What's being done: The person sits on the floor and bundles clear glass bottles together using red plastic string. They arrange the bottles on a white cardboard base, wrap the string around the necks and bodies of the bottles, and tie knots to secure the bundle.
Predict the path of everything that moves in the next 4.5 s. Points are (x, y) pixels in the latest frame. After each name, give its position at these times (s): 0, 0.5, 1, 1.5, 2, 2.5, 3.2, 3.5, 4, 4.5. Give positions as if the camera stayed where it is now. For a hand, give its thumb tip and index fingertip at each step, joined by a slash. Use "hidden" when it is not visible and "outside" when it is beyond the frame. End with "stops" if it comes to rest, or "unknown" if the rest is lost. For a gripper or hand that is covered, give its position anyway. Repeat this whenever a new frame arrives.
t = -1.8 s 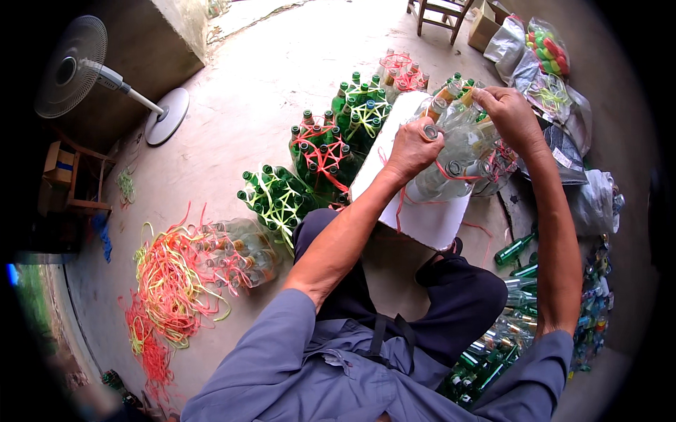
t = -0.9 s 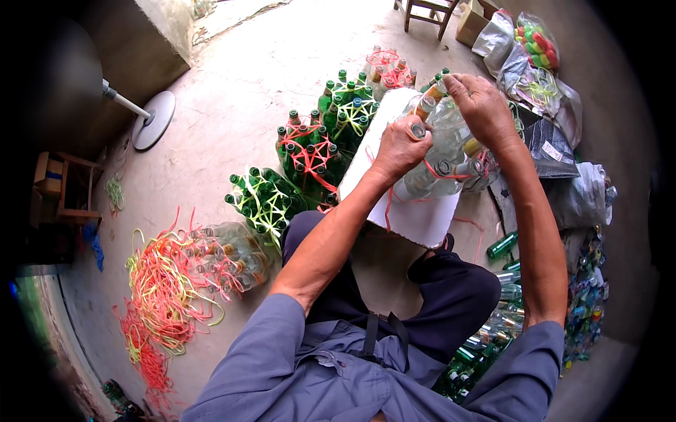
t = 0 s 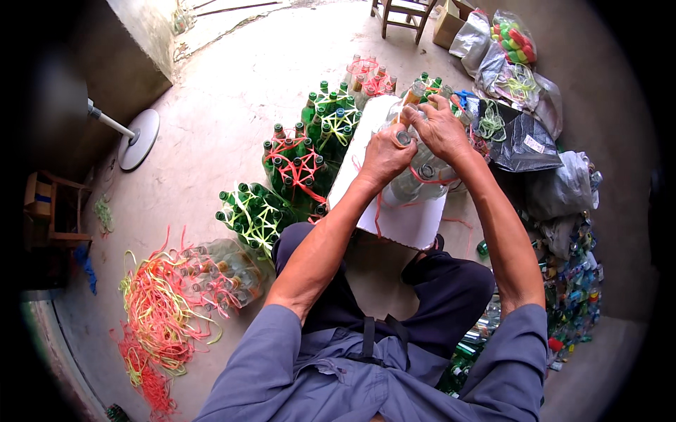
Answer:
bundle of clear glass bottles: (420, 160) (420, 161) (418, 152) (422, 148) (422, 147) (419, 144) stops
red plastic string: (416, 176) (417, 179) (410, 175) (403, 175) (400, 173) (401, 173) (400, 175) (414, 178) (408, 177) (417, 180)
left hand: (413, 140)/(405, 141) (413, 142)/(405, 147) (408, 140)/(404, 144) (402, 140)/(396, 146) (402, 139)/(394, 146) (400, 137)/(391, 144) (394, 133)/(382, 139) (398, 125)/(384, 120) (407, 113)/(399, 120) (404, 115)/(397, 120)
right hand: (407, 111)/(418, 108) (415, 93)/(429, 87) (433, 95)/(439, 87) (376, 196)/(377, 173) (377, 195)/(377, 198) (391, 202)/(396, 207) (371, 185)/(380, 198) (378, 183)/(378, 198) (372, 185)/(376, 207) (398, 190)/(400, 217)

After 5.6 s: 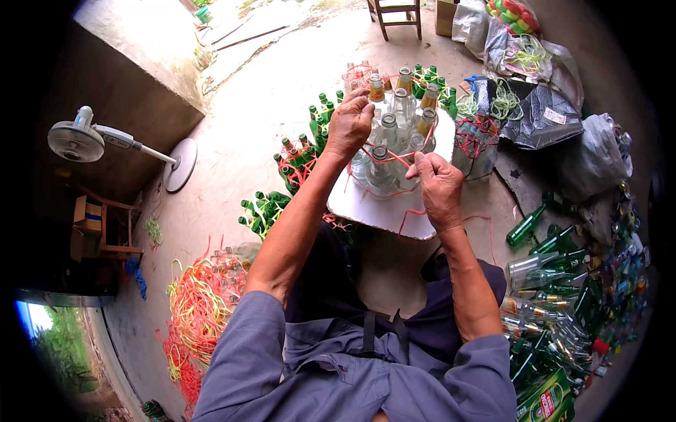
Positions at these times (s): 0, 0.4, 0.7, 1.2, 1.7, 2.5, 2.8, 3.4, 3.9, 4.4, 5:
left hand: (371, 107)/(371, 112) (369, 105)/(370, 111) (369, 106)/(371, 114) (389, 162)/(396, 137) (386, 157)/(404, 131) (360, 119)/(363, 118) (380, 110)/(378, 109) (377, 115)/(383, 116) (381, 140)/(391, 111) stops
right hand: (417, 155)/(414, 172) (412, 178)/(418, 188) (404, 173)/(410, 186) (393, 166)/(389, 187) (388, 165)/(384, 191) (387, 166)/(384, 188) (394, 165)/(386, 186) (401, 176)/(395, 198) (405, 180)/(400, 202) (399, 186)/(399, 206) (413, 187)/(421, 192)

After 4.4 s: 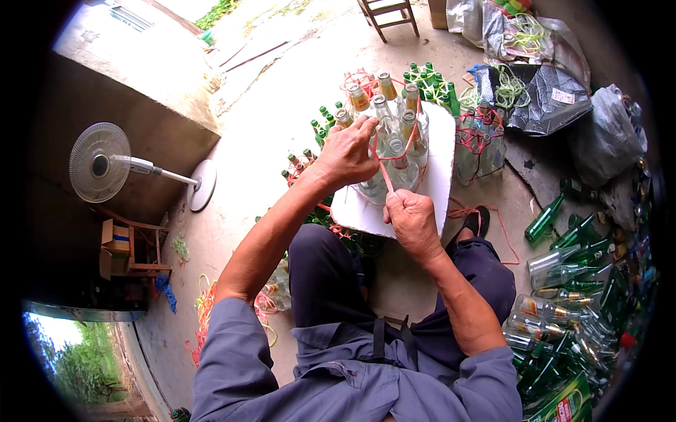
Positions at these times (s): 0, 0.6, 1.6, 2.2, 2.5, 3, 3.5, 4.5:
red plastic string: (381, 165) (386, 165) (409, 141) (405, 141) (395, 139) (393, 139) (392, 141) (420, 150)
left hand: (370, 158)/(373, 120) (369, 153)/(374, 122) (387, 160)/(406, 118) (391, 150)/(405, 119) (372, 136)/(381, 122) (359, 121)/(362, 117) (359, 128)/(362, 124) (394, 166)/(411, 151)
right hand: (387, 195)/(389, 215) (399, 195)/(407, 199) (405, 142)/(405, 155) (400, 143)/(401, 156) (402, 141)/(409, 157) (406, 142)/(413, 157) (414, 146)/(416, 161) (431, 149)/(431, 153)

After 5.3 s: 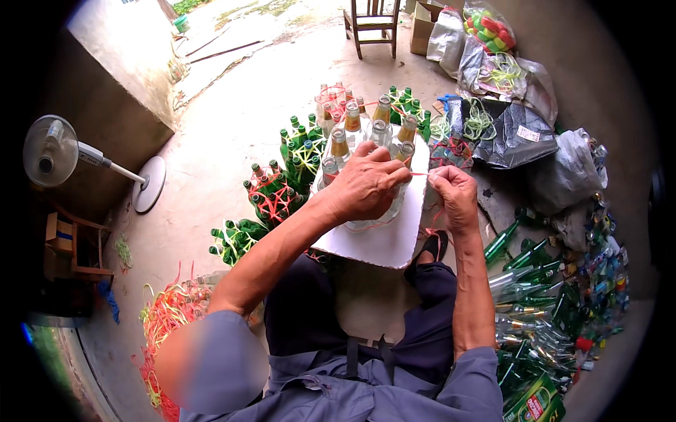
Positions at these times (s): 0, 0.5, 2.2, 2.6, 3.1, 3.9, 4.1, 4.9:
bundle of clear glass bottles: (368, 158) (367, 154) (370, 169) (368, 167) (368, 167) (374, 166) (374, 166) (383, 164)
red plastic string: (418, 174) (404, 148) (395, 158) (392, 149) (390, 145) (420, 145) stops
left hand: (392, 192)/(403, 182) (393, 192)/(406, 183) (387, 151)/(408, 119) (372, 138)/(380, 124) (363, 116)/(366, 118) (410, 168)/(416, 148) (406, 165)/(410, 150) (380, 179)/(378, 141)
right hand: (431, 174)/(433, 181) (410, 131)/(414, 132) (392, 145)/(395, 152) (398, 148)/(400, 158) (402, 151)/(404, 161) (427, 141)/(428, 146) (427, 145)/(429, 148) (437, 145)/(442, 150)

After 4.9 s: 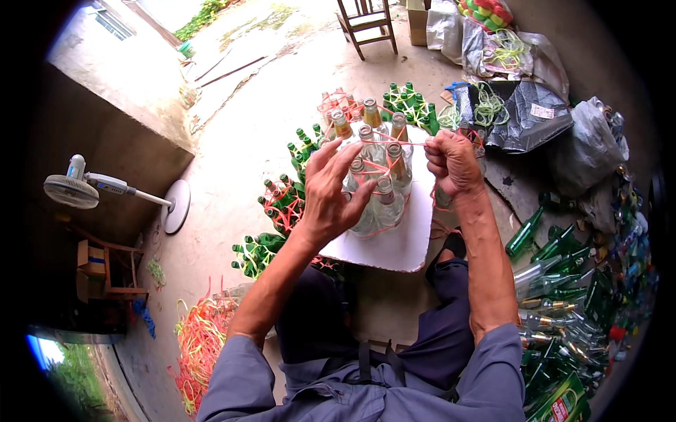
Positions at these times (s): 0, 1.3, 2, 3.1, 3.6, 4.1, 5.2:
bundle of clear glass bottles: (370, 169) (358, 187) (366, 186) (376, 190) (372, 188) stops
red plastic string: (407, 143) (378, 208) (381, 209) (402, 188) (395, 182) (405, 181) (395, 184)
left hand: (371, 184)/(360, 146) (304, 180)/(295, 163) (370, 196)/(375, 153) (365, 185)/(372, 154) (378, 187)/(378, 155) (376, 194)/(400, 158) (387, 188)/(398, 168)
right hand: (430, 139)/(436, 144) (391, 236)/(405, 244) (389, 234)/(408, 242) (421, 187)/(441, 195) (415, 175)/(432, 193) (403, 177)/(401, 189) (394, 181)/(395, 189)

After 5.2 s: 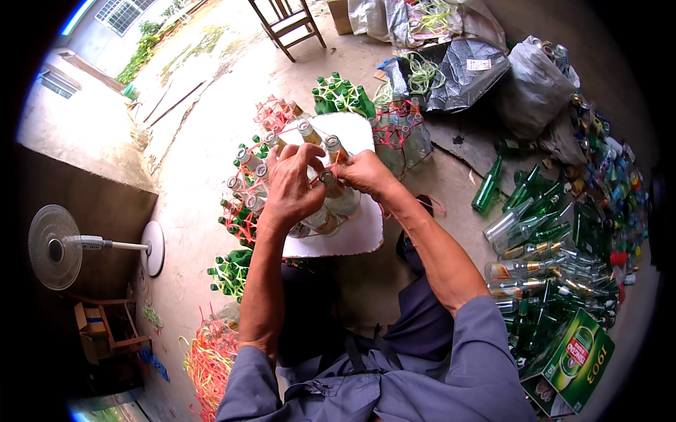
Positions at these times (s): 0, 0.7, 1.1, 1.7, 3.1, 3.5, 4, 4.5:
red plastic string: (325, 172) (321, 167) (320, 165) (320, 165) (322, 207) (324, 213) stops
left hand: (316, 178)/(320, 156) (294, 168)/(295, 162) (284, 159)/(285, 156) (285, 156)/(288, 152) (275, 162)/(259, 147) (328, 220)/(314, 170) (323, 215)/(316, 171) (317, 211)/(317, 176)
right hand: (326, 170)/(331, 177) (331, 166)/(338, 178) (334, 162)/(338, 177) (339, 166)/(347, 180) (318, 238)/(328, 241) (334, 232)/(338, 234) (342, 228)/(346, 229) (338, 234)/(351, 237)

